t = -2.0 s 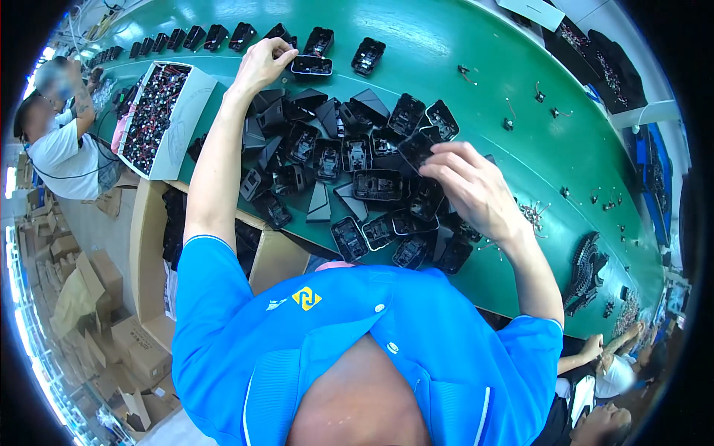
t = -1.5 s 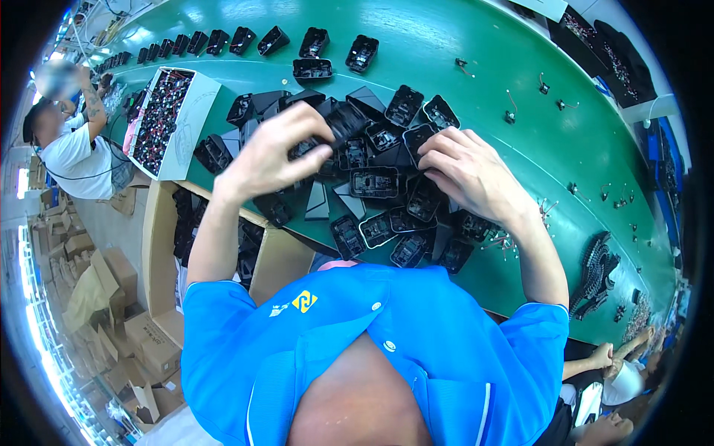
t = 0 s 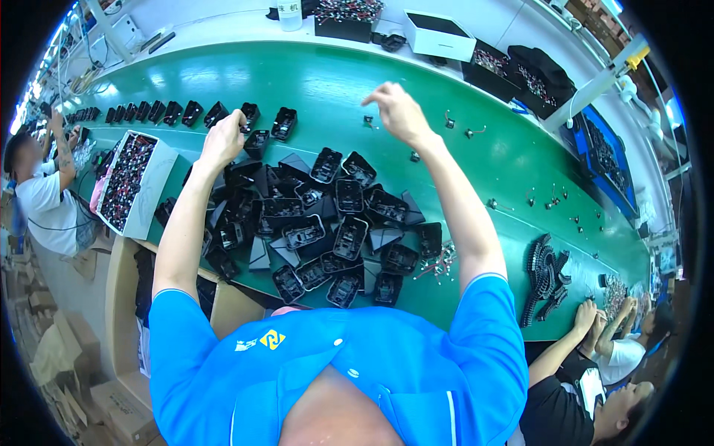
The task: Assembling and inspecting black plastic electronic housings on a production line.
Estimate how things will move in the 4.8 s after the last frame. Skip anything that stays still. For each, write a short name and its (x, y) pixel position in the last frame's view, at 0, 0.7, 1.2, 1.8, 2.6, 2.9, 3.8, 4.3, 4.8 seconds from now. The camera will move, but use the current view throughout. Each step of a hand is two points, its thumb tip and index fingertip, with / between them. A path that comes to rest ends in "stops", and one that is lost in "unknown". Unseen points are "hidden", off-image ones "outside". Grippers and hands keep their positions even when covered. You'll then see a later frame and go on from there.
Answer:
black plastic housing: (257, 144) (248, 146) (250, 142) (298, 146) (252, 142) (293, 114) (280, 115) stops
black plastic housing: hidden hidden hidden hidden hidden hidden (302, 168) (276, 132) (280, 153)
small black component with red wire: (368, 120) (369, 127) (356, 112) (312, 170) (280, 168) hidden hidden hidden hidden
small black component with red wire: (415, 156) (415, 156) (415, 156) (415, 156) (415, 156) (415, 156) (415, 156) (384, 144) (377, 129)
left hand: (243, 133)/(238, 129) (241, 143)/(246, 138) (253, 154)/(262, 128) (297, 162)/(303, 128) (282, 167)/(289, 149) (267, 174)/(261, 154) (297, 170)/(306, 155) (273, 139)/(280, 112) (264, 151)/(289, 127)
right hand: (384, 105)/(370, 101) (377, 129)/(375, 125) (369, 126)/(366, 120) (330, 184)/(324, 174) (299, 186)/(298, 165) (305, 139)/(312, 124) (396, 138)/(403, 134) (393, 148)/(393, 148) (388, 142)/(386, 139)

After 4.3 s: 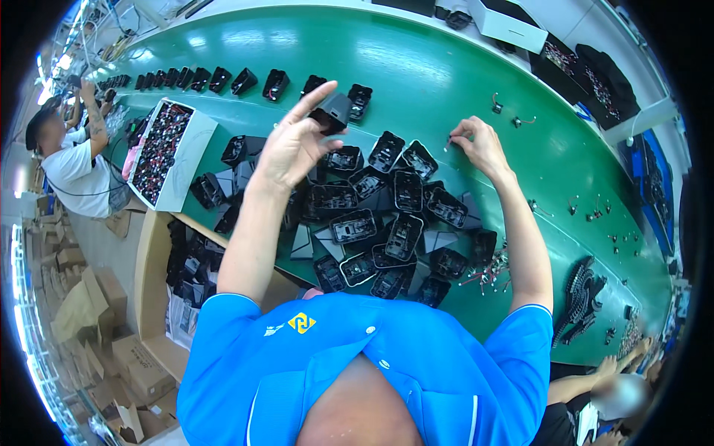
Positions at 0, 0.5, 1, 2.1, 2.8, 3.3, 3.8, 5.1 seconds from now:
black plastic housing: (331, 114) (324, 142) (367, 146) (284, 176) (358, 95) (375, 111) (369, 109) (369, 109)
black plastic housing: (343, 159) (343, 159) (343, 159) (343, 159) (343, 159) (354, 166) (364, 171) (396, 159)
small black component with red wire: (451, 139) (450, 126) (375, 168) hidden hidden hidden hidden hidden
small black component with red wire: (496, 107) (496, 107) (496, 107) (496, 107) (496, 107) (496, 107) (479, 98) (383, 186)
left hand: (328, 121)/(335, 89) (317, 137)/(347, 110) (346, 142)/(367, 106) (399, 183)/(393, 127) (327, 130)/(330, 114) (375, 152)/(369, 137) (383, 150)/(371, 144) (374, 154)/(386, 122)
right hand: (455, 139)/(455, 139) (452, 134)/(450, 130) (387, 179)/(382, 174) (406, 168)/(411, 161) (377, 118)/(382, 103) (391, 131)/(395, 116) (478, 101)/(482, 94) (405, 184)/(401, 179)

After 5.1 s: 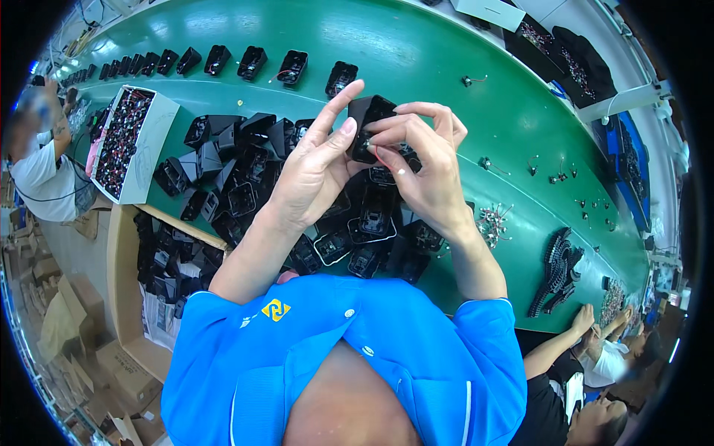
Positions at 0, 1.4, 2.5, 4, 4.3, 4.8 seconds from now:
black plastic housing: (371, 127) (381, 88) hidden (363, 84) stops
black plastic housing: hidden hidden (433, 94) (402, 154) (388, 109) (413, 102)
small black component with red wire: (466, 81) (466, 81) (457, 77) hidden (423, 146) hidden
small black component with red wire: (484, 163) (484, 163) (484, 163) (484, 163) (484, 163) (467, 152)
left hand: (347, 122)/(359, 89) (357, 131)/(357, 119) (409, 92)/(423, 85) (384, 173)/(375, 107) (356, 119)/(362, 99) (337, 139)/(343, 124)
right hand: (380, 153)/(376, 148) (379, 108)/(386, 96) (451, 77)/(453, 74) (387, 157)/(390, 147) (373, 143)/(378, 125) (406, 121)/(414, 108)

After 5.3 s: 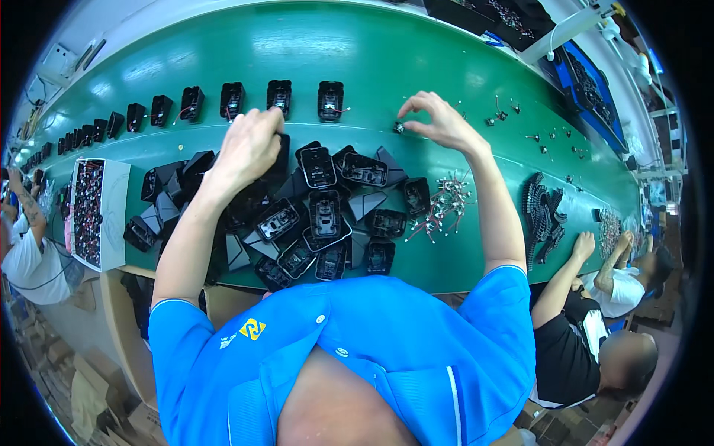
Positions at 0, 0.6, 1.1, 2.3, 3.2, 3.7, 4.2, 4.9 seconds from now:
black plastic housing: (276, 154) (291, 147) (312, 157) (356, 97) (346, 103) stops
black plastic housing: hidden (244, 156) (244, 156) hidden (261, 144) (227, 158) (245, 158) (318, 167)
small black component with red wire: (398, 127) (393, 128) (312, 172) hidden hidden hidden hidden hidden
small black component with red wire: (490, 120) (490, 120) (490, 120) (490, 120) (450, 112) (452, 123) (450, 116) (383, 137)
left hand: (272, 141)/(281, 127) (271, 155)/(290, 112) (286, 151)/(303, 119) (271, 147)/(267, 121) (254, 141)/(257, 132) (218, 162)/(251, 130) (227, 155)/(233, 121) (311, 169)/(316, 136)
right hand: (402, 124)/(402, 114) (403, 127)/(399, 125) (320, 182)/(315, 175) (349, 126)/(355, 108) (443, 116)/(450, 109) (456, 127)/(455, 121) (454, 123)/(455, 115) (335, 183)/(330, 180)

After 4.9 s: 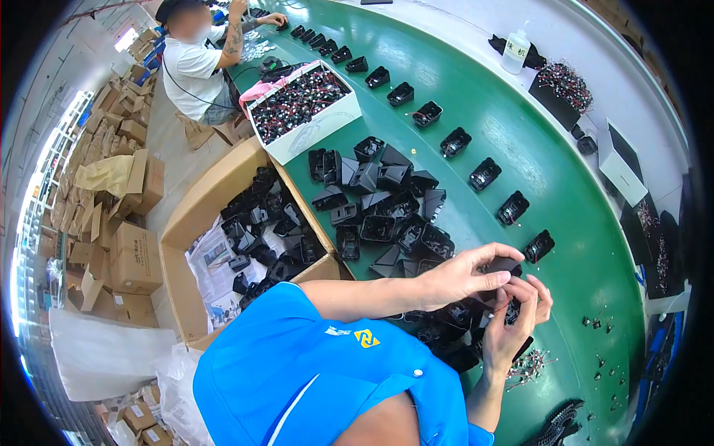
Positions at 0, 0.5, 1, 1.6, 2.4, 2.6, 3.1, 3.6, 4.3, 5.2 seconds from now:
black plastic housing: (501, 274) (506, 259) (515, 280) (529, 271) (565, 277) stops
black plastic housing: hidden hidden hidden hidden (437, 236) (462, 216) (499, 239) (525, 282) (536, 285) (570, 285)
small black component with red wire: (547, 294) (501, 269) hidden hidden hidden hidden hidden hidden hidden hidden
small black component with red wire: (586, 321) (586, 321) (586, 321) (586, 321) (586, 321) (586, 321) (583, 312) (575, 294) hidden hidden
left hand: (504, 275)/(520, 256) (503, 255)/(515, 240) (504, 300)/(526, 252) (505, 274)/(516, 252) (430, 233)/(433, 226) (460, 216)/(469, 205) (482, 234)/(501, 222) (506, 245)/(531, 247) (512, 290)/(526, 246) (497, 278)/(514, 250)
right hand: (499, 294)/(501, 290) (490, 283)/(495, 276) (496, 285)/(503, 287) (501, 289)/(519, 278) (565, 293)/(572, 287) (580, 312)/(583, 310) (578, 312)/(580, 313) (558, 297)/(562, 297) (509, 296)/(516, 291) (540, 293)/(554, 286)

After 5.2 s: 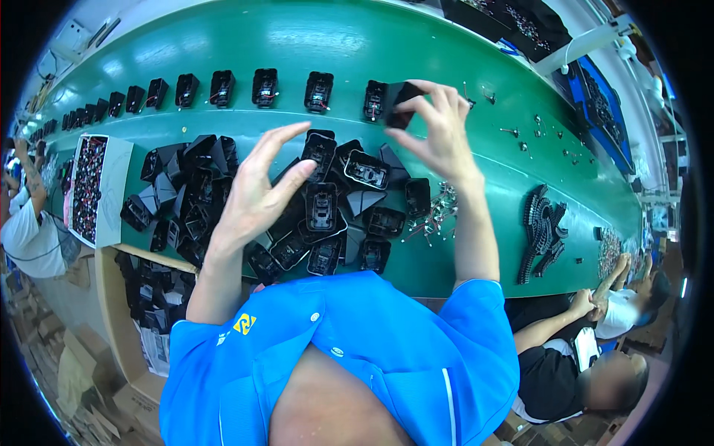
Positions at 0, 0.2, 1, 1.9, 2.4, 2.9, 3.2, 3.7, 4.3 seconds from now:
black plastic housing: (402, 104) (427, 109) (410, 108) stops
black plastic housing: (318, 155) (318, 155) (321, 152) (335, 148) (347, 145) (383, 160) (354, 140) (452, 117) (439, 117)
small black component with red wire: (470, 104) (469, 105) (467, 108) (346, 158) hidden hidden hidden hidden hidden
left hand: (314, 166)/(309, 126) (305, 167)/(302, 133) (313, 152)/(314, 129) (331, 143)/(336, 114) (342, 159)/(339, 119) (365, 186)/(364, 140) (349, 171)/(352, 141) (320, 147)/(312, 121) (320, 147)/(304, 138)
right hand: (392, 134)/(401, 116) (419, 130)/(425, 115) (460, 110)/(464, 103) (360, 168)/(357, 159) (352, 174)/(355, 166) (367, 174)/(375, 167) (355, 178)/(361, 166) (444, 136)/(451, 121) (492, 121)/(499, 113)

